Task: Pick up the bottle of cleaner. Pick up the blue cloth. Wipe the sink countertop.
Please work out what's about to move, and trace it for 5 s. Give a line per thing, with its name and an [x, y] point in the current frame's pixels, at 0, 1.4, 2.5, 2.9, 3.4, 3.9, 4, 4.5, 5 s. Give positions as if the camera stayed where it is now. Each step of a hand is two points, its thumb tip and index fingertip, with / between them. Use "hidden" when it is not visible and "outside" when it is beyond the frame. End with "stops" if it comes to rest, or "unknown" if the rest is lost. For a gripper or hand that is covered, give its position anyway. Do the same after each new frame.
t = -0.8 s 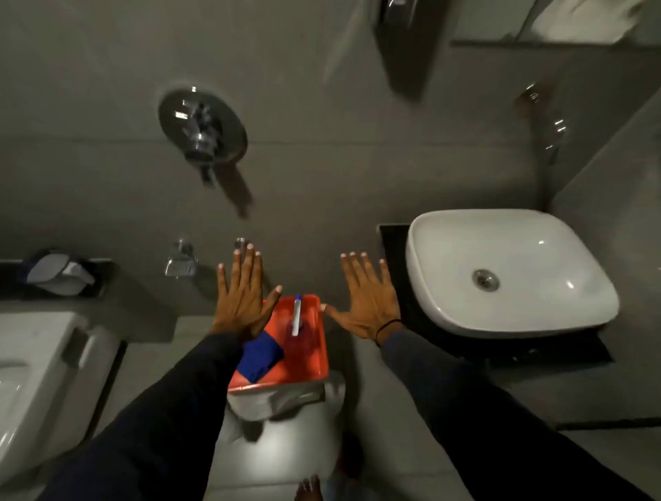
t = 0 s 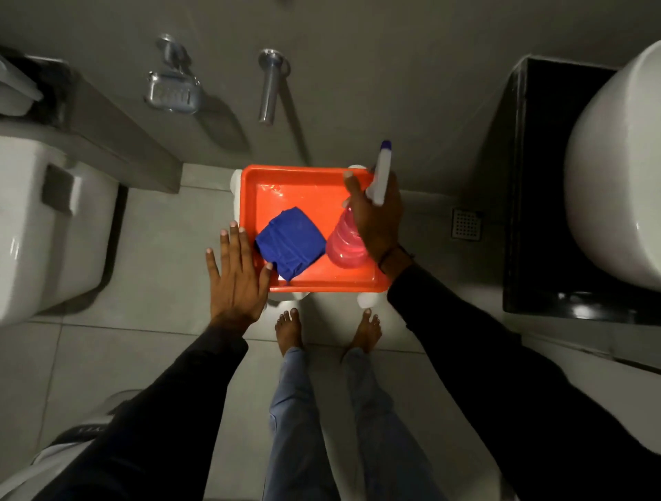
blue cloth: [291, 243] [291, 243] [301, 269] [449, 325] [550, 311] [557, 304] [562, 307] outside outside
left hand: [269, 266]/[241, 235] [270, 267]/[241, 234] [284, 257]/[272, 257] [435, 317]/[427, 319] [543, 299]/[521, 298] [572, 224]/[544, 213] [641, 184]/[590, 157] outside/[649, 137] outside/[660, 135]
right hand: [347, 178]/[361, 180] [350, 202]/[366, 201] [314, 271]/[322, 276] [483, 332]/[486, 336] [594, 321]/[600, 320] [542, 345]/[552, 299] [547, 345]/[554, 302] outside outside

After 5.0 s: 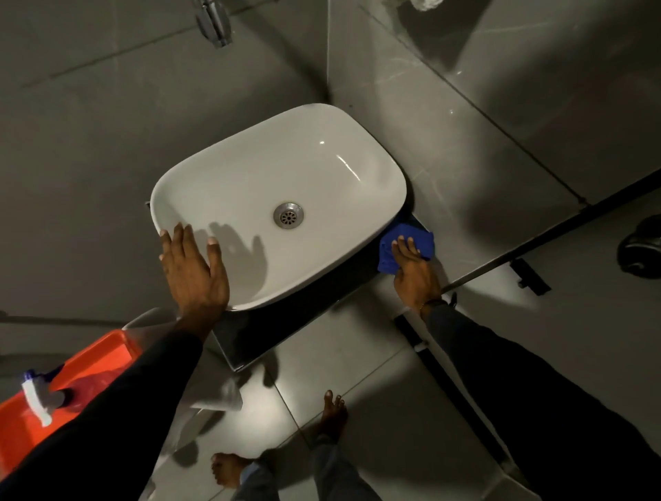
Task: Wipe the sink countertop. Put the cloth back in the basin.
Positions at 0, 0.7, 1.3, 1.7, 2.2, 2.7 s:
blue cloth: [405, 248] [255, 345] [235, 374] [154, 439] [53, 438] [44, 451]
left hand: [209, 241]/[184, 229] [180, 325]/[183, 325] [216, 381]/[221, 385] [132, 449]/[127, 453] [29, 436]/[34, 434] [12, 449]/[4, 450]
right hand: [401, 272]/[397, 242] [258, 384]/[241, 345] [240, 375]/[255, 377] [157, 439]/[172, 436] [64, 441]/[85, 440] [97, 448]/[103, 444]

